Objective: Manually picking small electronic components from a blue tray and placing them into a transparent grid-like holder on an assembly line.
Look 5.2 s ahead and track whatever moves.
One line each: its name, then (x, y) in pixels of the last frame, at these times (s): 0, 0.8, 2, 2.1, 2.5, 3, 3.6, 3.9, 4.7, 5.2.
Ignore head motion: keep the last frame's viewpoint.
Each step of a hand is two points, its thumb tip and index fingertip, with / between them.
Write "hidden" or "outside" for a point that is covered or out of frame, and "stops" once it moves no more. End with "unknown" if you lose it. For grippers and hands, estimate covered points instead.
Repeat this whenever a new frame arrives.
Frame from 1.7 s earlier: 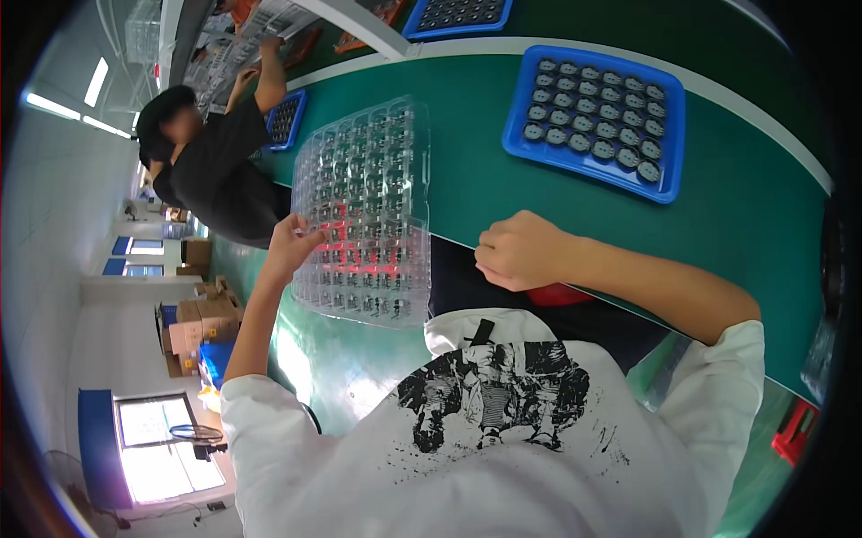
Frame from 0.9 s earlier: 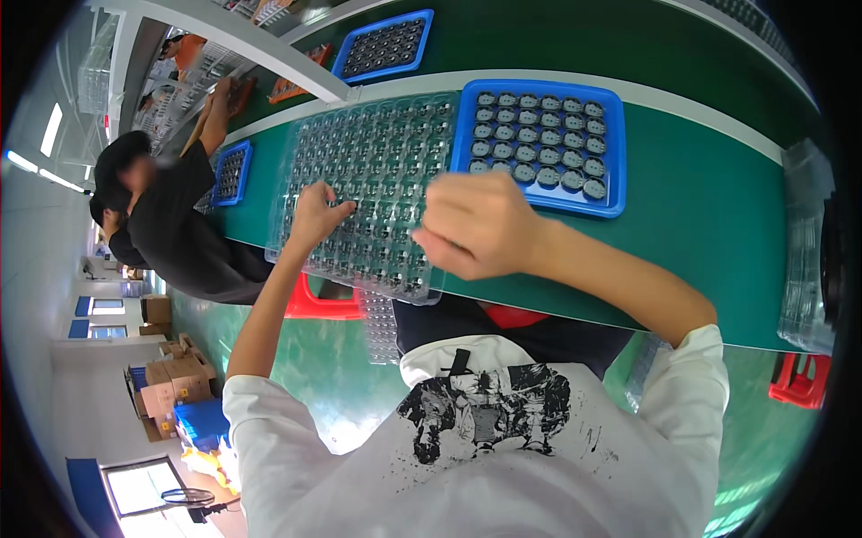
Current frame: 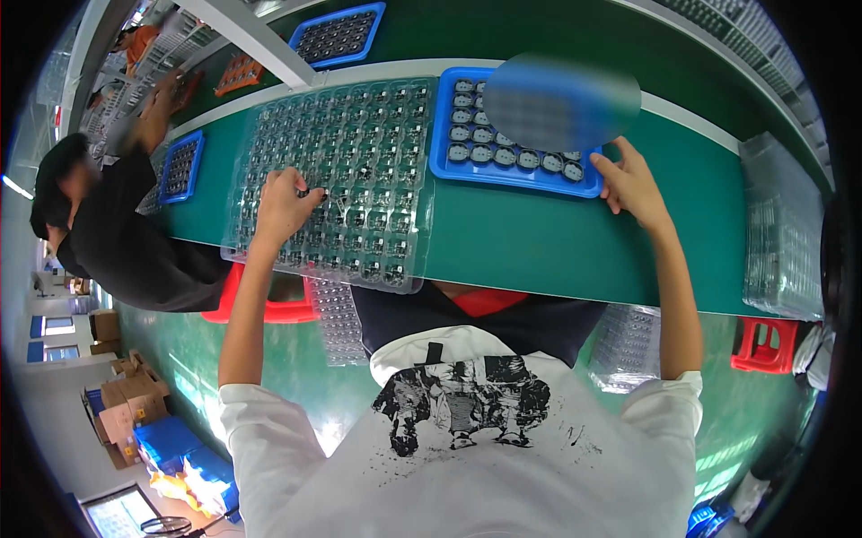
clear plastic grid tray of circuit boards: (337, 182) (346, 182) (353, 193) stops
blue tray of round gray housings: (520, 132) (530, 116) (329, 125) stops
small round circuit board: hidden hidden (358, 176) (358, 176) (363, 200) (284, 226) (278, 153) (283, 153) (279, 159) (277, 159)
left hand: (318, 195)/(297, 188) (322, 191)/(304, 181) (262, 230)/(258, 216) (263, 230)/(258, 216) (254, 233)/(248, 219) (291, 248)/(274, 222) (268, 155)/(266, 152) (274, 157)/(272, 154) stops
right hand: (592, 156)/(598, 138) (596, 171)/(608, 153) (378, 184)/(382, 177) (383, 188)/(386, 181) (371, 204)/(373, 197) (293, 227)/(292, 225) (334, 231)/(333, 228) (344, 234)/(342, 231) stops

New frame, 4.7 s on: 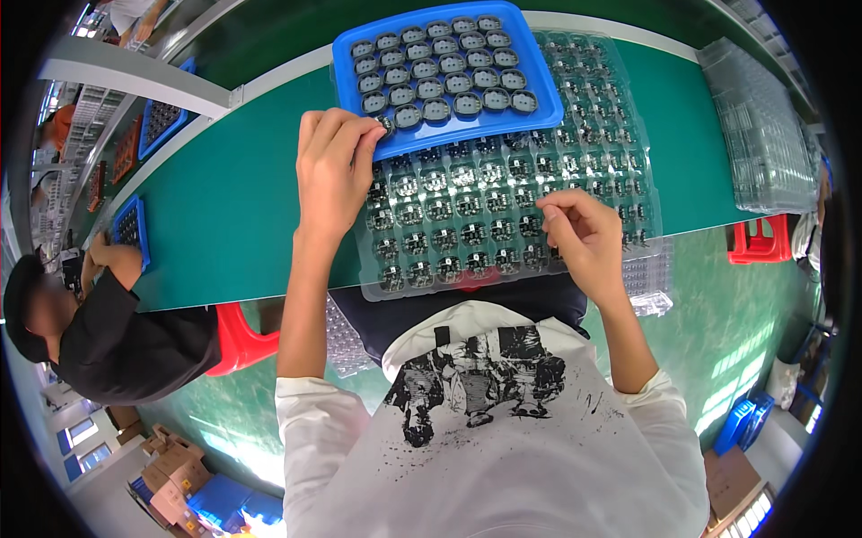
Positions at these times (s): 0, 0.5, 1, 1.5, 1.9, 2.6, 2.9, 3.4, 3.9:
small round circuit board: hidden hidden hidden (525, 136) (492, 227) (391, 118) (410, 115) stops
left hand: (376, 131)/(373, 127) (376, 134)/(373, 130) (378, 131)/(375, 128) (357, 167)/(339, 135) (444, 223)/(451, 193) (388, 125)/(383, 120) (399, 121)/(393, 116) stops
right hand: (547, 209)/(538, 206) (546, 207)/(537, 205) (539, 174)/(537, 164) (534, 145)/(543, 140) (503, 225)/(498, 218) (616, 165)/(603, 155) (673, 163)/(663, 156) stops

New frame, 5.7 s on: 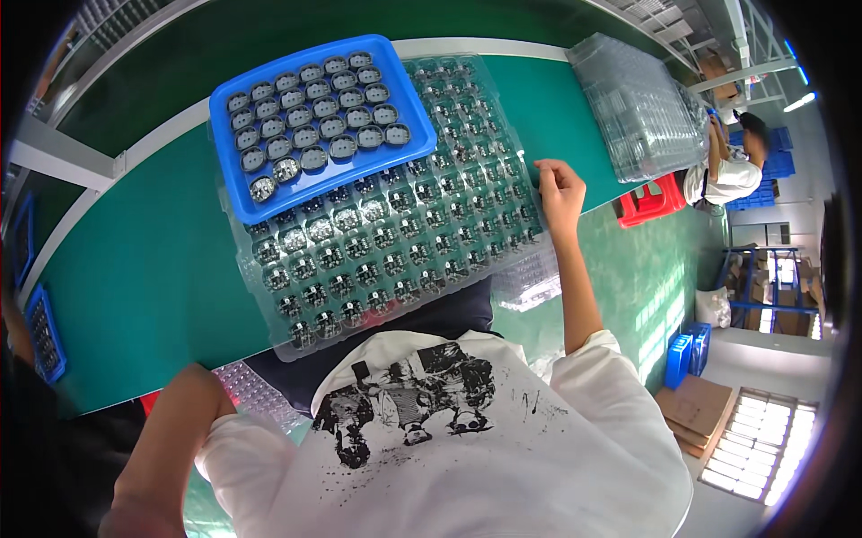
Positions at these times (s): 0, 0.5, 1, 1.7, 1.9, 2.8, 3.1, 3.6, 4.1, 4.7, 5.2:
small round circuit board: (302, 335) (302, 335) (302, 335) (302, 335) (302, 335) (302, 335) (302, 335) (302, 335) (311, 325) (277, 292) (257, 155)
right hand: (542, 163)/(535, 164) (544, 163)/(535, 164) (552, 158)/(544, 156) (553, 163)/(545, 162) (552, 164)/(544, 163) (556, 165)/(548, 169) (552, 169)/(546, 163) (393, 317)/(361, 286) (378, 324)/(370, 297) (373, 316)/(379, 304) (375, 309)/(386, 301)

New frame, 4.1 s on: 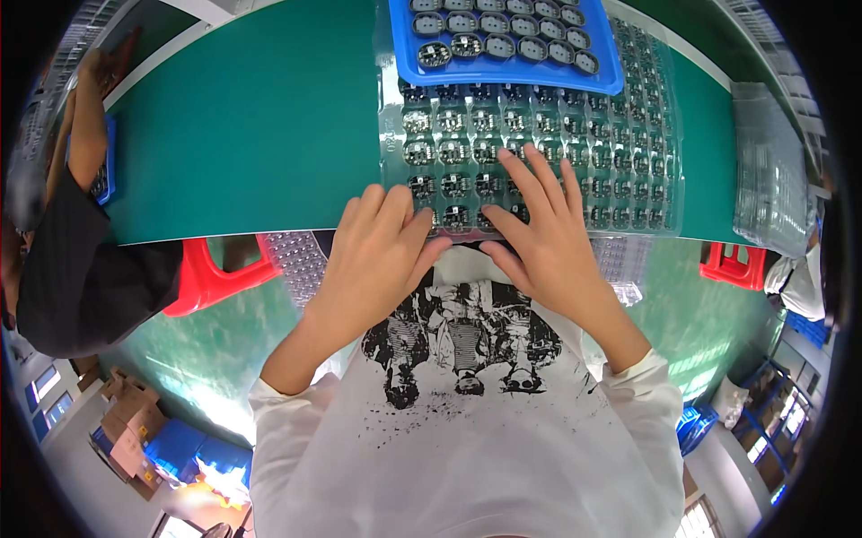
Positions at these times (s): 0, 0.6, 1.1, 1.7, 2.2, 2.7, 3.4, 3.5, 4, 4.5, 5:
small round circuit board: (426, 219) (411, 168) (435, 27) stops
small round circuit board: (488, 218) (488, 218) (492, 218) (537, 102) (468, 24) (459, 27) (459, 23) (461, 24) stops
small round circuit board: (457, 218) (457, 218) (457, 218) (457, 218) (457, 218) (457, 218) (457, 218) (462, 216) (466, 213) outside (430, 5)
left hand: (435, 246)/(429, 216) (402, 169)/(398, 164) (418, 27)/(419, 18) (416, 32)/(415, 25) (426, 34)/(423, 31) (429, 43)/(425, 28) (450, 244)/(443, 227) (453, 244)/(445, 230) (446, 203)/(446, 197) (407, 2)/outside (416, 8)/(416, 4)
right hand: (491, 248)/(495, 217) (491, 237)/(502, 228) (494, 231)/(510, 228) (551, 108)/(544, 102) (485, 21)/(487, 17) (468, 25)/(476, 24) (479, 29)/(479, 26) (483, 29)/(481, 24) (534, 247)/(532, 230) (523, 226)/(536, 227) (521, 225)/(528, 221)

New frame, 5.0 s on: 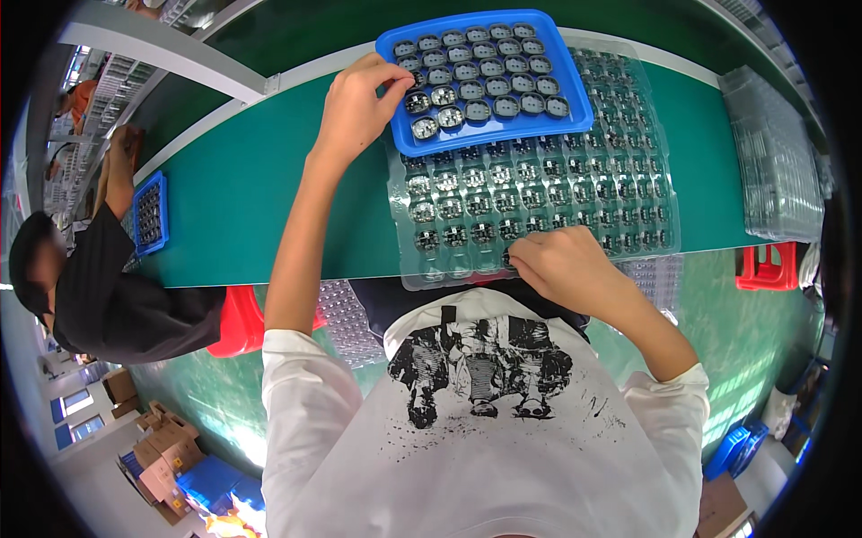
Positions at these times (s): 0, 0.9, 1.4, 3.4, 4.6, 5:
small round circuit board: (510, 260) (442, 75) (447, 77) (434, 78) stops
small round circuit board: (537, 254) (537, 254) (537, 254) (436, 56) stops
small round circuit board: (562, 251) (562, 251) (562, 251) hidden hidden (572, 236)
left hand: (405, 83)/(405, 78) (346, 160)/(340, 141) (338, 171)/(340, 160) (440, 251)/(437, 245) (559, 282)/(567, 260) (550, 248)/(545, 243)
right hand: (520, 265)/(526, 260) (449, 73)/(454, 70) (450, 79)/(453, 73) (445, 51)/(449, 51) (577, 117)/(573, 114) (597, 261)/(592, 249)

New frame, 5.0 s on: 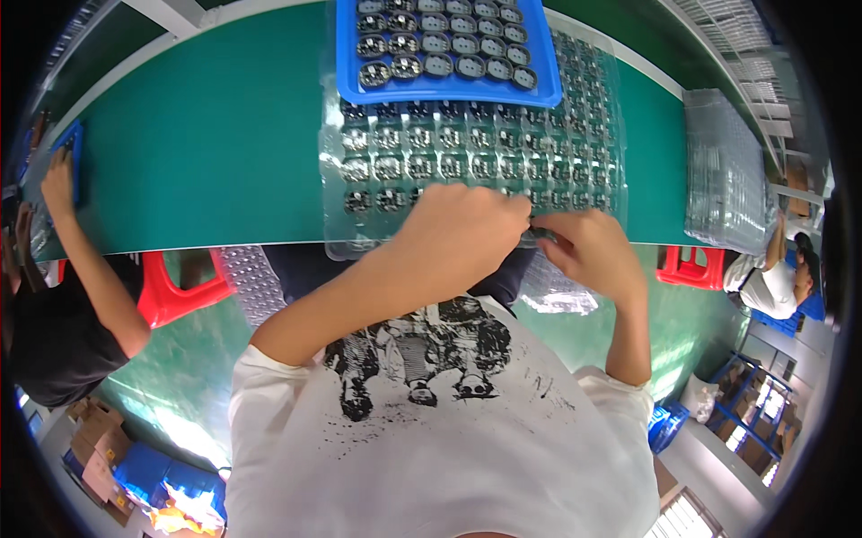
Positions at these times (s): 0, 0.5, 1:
small round circuit board: (528, 215) outside (382, 7)
left hand: (504, 225)/(497, 219) (365, 2)/outside (372, 4)/(367, 3)
right hand: (546, 244)/(540, 231) (542, 236)/(541, 230) (542, 227)/(542, 225)

